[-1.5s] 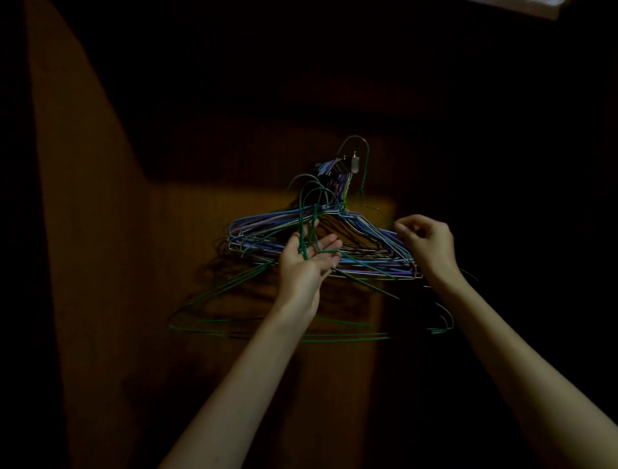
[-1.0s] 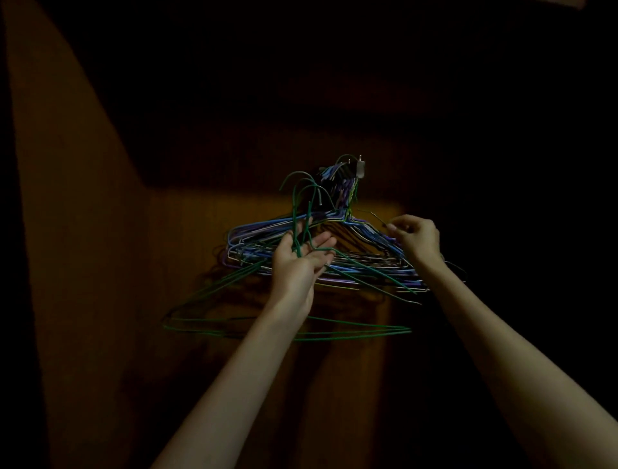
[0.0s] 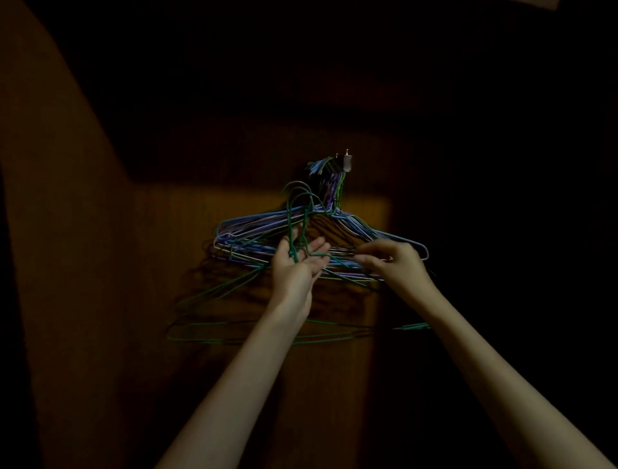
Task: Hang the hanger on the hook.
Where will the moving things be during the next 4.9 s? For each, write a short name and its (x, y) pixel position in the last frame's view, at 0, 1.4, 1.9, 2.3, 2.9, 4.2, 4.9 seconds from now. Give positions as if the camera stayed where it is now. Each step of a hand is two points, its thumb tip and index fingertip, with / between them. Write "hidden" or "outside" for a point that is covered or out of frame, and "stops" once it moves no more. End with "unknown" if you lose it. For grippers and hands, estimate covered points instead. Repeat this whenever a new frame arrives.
green wire hanger: (301, 301) (352, 246) (337, 250) (339, 247) (337, 254) (328, 251) (317, 250)
green wire hanger: (298, 306) (303, 305) (301, 294) (304, 292) (303, 288) (316, 269) (309, 278)
green wire hanger: (296, 308) (301, 308) (299, 297) (302, 295) (301, 290) (315, 272) (308, 281)
left hand: (320, 264)/(299, 231) (331, 260)/(298, 222) (326, 253)/(294, 217) (329, 252)/(298, 218) (327, 249)/(297, 217) (336, 232)/(307, 203) (327, 242)/(295, 215)
right hand: (354, 256)/(353, 252) (386, 217)/(386, 220) (369, 221)/(369, 224) (378, 214)/(371, 215) (375, 222)/(372, 224) (344, 162)/(342, 164) (341, 182)/(343, 166)

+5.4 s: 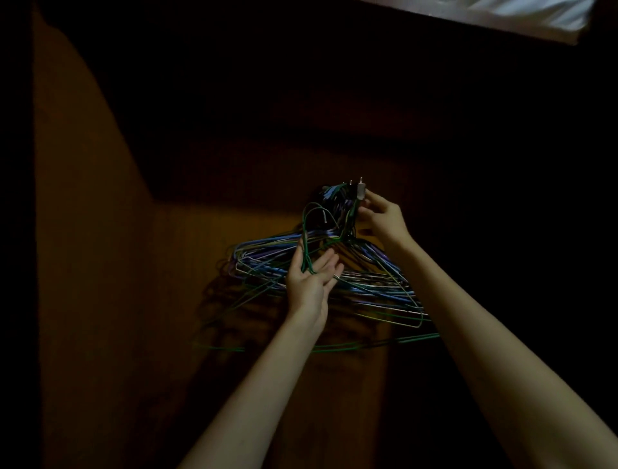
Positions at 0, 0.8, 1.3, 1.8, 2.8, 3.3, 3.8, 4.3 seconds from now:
green wire hanger: (312, 315) (314, 360) (306, 384) (322, 371) (351, 389) (377, 455) (387, 448) (373, 324)
green wire hanger: (310, 318) (309, 363) (302, 387) (304, 372) (303, 404) outside outside (309, 346)
left hand: (332, 277)/(300, 247) (332, 315)/(308, 275) (317, 336)/(302, 291) (322, 341)/(315, 285) (333, 366)/(329, 320) (350, 425)/(346, 358) (347, 414)/(332, 352) (335, 305)/(326, 273)
right hand: (359, 210)/(360, 189) (369, 335)/(366, 340) (360, 358)/(359, 362) (380, 341)/(376, 347) (346, 311)/(338, 307) (361, 355)/(376, 363) (373, 338)/(376, 351) (374, 252)/(376, 258)

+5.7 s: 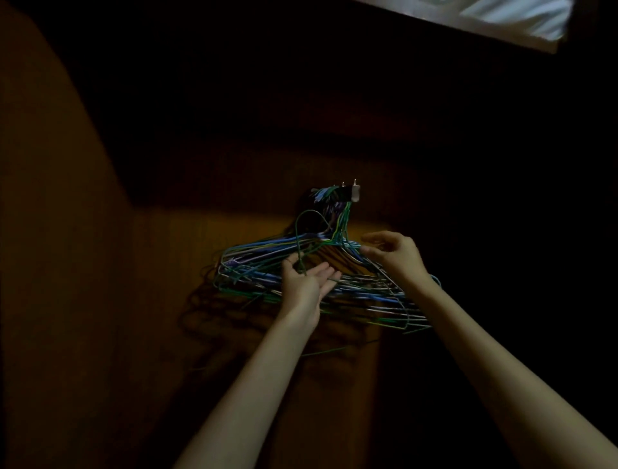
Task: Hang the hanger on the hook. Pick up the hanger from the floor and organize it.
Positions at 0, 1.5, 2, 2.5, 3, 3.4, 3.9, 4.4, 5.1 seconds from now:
green wire hanger: (302, 324) (423, 454) (358, 279) (344, 281) (336, 283) hidden hidden hidden hidden
left hand: (324, 279)/(305, 255) (396, 389)/(396, 391) (335, 234)/(337, 232) (327, 239)/(329, 234) (317, 247)/(319, 235) (374, 299)/(369, 267) outside outside outside
right hand: (357, 245)/(359, 238) (460, 371)/(455, 364) (393, 238)/(389, 237) (377, 242)/(376, 243) (375, 253)/(374, 247) (419, 315)/(433, 280) outside unknown

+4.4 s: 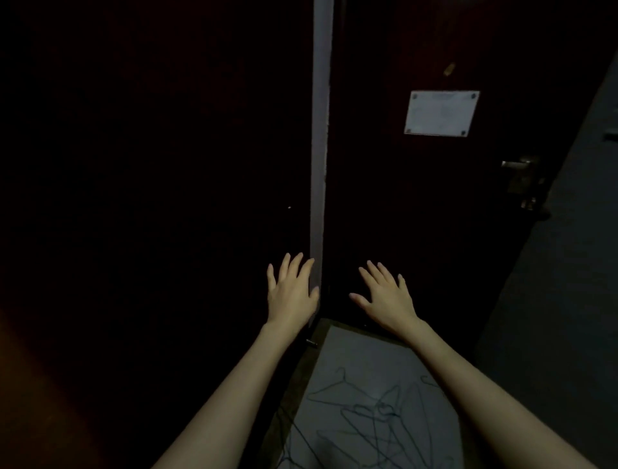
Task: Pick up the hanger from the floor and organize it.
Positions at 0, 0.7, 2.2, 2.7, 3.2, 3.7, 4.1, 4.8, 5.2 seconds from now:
left hand: (316, 280)/(309, 250) (353, 384)/(351, 363) outside/(281, 461) outside/(293, 457) (290, 467)/(295, 464) (270, 468)/(272, 464) (261, 468)/(265, 468) (284, 462)/(286, 460) (297, 463)/(300, 461)
right hand: (351, 290)/(362, 262) (375, 404)/(384, 384) outside/(301, 458) outside (303, 461)/(305, 440) outside outside outside outside

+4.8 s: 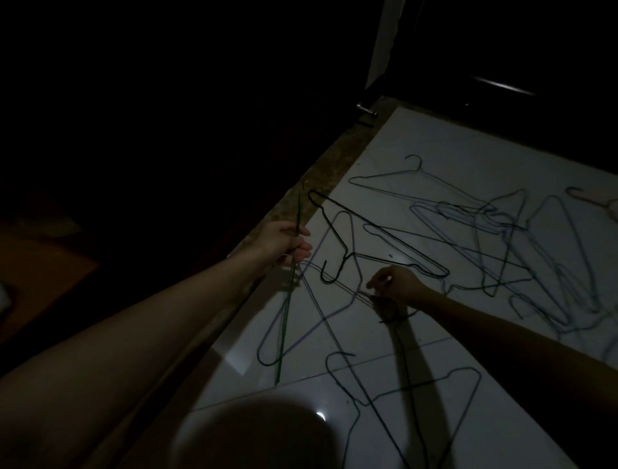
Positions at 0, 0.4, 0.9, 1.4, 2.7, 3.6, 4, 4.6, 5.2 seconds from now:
thin green wire hanger: (292, 280) (318, 290) (328, 305) (330, 283) (327, 273) (300, 266) (290, 262) (316, 249) (345, 267)
dark green wire hanger: (369, 353) (372, 359) (360, 362) (371, 308) (340, 281) (303, 268) (293, 264) (319, 253) (353, 271)
black wire hanger: (367, 242) (367, 242) (367, 242) (367, 242) (367, 242) (370, 241) (378, 238) (400, 217) (367, 258)
left hand: (300, 237)/(307, 235) (329, 245)/(337, 242) (353, 257)/(358, 251) (338, 214)/(347, 208) (332, 213)/(339, 209) (313, 216)/(316, 211) (310, 209)/(308, 205) (336, 186)/(337, 180) (361, 207)/(364, 189)
right hand: (376, 286)/(372, 284) (405, 319)/(407, 297) (409, 300)/(406, 291) (422, 216)/(409, 214) (375, 268)/(372, 263) (345, 276)/(340, 256) (365, 239)/(355, 233) (406, 184)/(406, 181) (363, 191)/(363, 184)

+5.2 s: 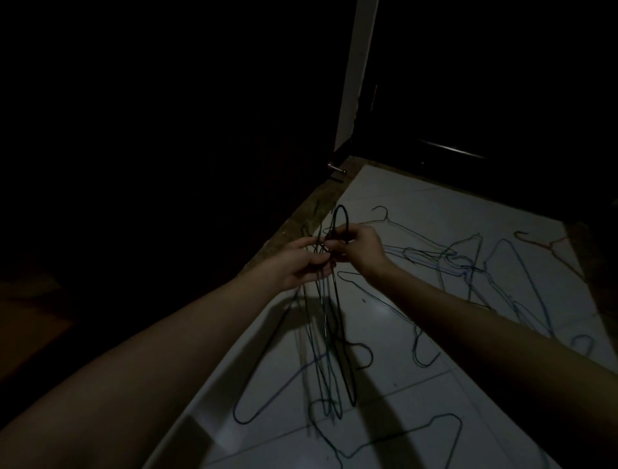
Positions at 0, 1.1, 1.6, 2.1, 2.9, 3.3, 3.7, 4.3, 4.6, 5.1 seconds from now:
thin green wire hanger: (316, 314) (305, 316) (284, 318) (304, 322) (282, 348) (275, 352) (293, 329) (349, 332) (387, 334) (469, 368)
dark green wire hanger: (323, 317) (306, 320) (286, 321) (306, 325) (284, 351) (277, 355) (295, 333) (352, 335) (390, 337) (472, 371)
black wire hanger: (336, 305) (307, 314) (289, 317) (308, 321) (286, 348) (280, 353) (297, 330) (354, 332) (394, 334) (477, 369)
purple wire hanger: (295, 343) (300, 342) (312, 321) (312, 322) (289, 355) (283, 361) (303, 346) (360, 338) (400, 342) (483, 374)
teal wire hanger: (391, 459) (391, 459) (391, 459) (391, 459) (391, 459) outside (371, 390) (408, 330) (427, 343) (495, 373)
left hand: (328, 258)/(330, 241) (308, 279)/(315, 264) (305, 273)/(315, 261) (324, 281)/(326, 263) (300, 300)/(310, 291) (293, 303)/(301, 294) (316, 273)/(323, 266) (361, 281)/(366, 266) (410, 298)/(408, 264) (475, 302)/(474, 283)
right hand: (329, 244)/(328, 238) (361, 348)/(359, 343) (358, 282)/(353, 281) (337, 243)/(329, 246) (348, 409)/(350, 392) (338, 399)/(340, 393) (398, 310)/(396, 312) (413, 265)/(413, 264) (445, 263)/(444, 261) (511, 279)/(510, 276)

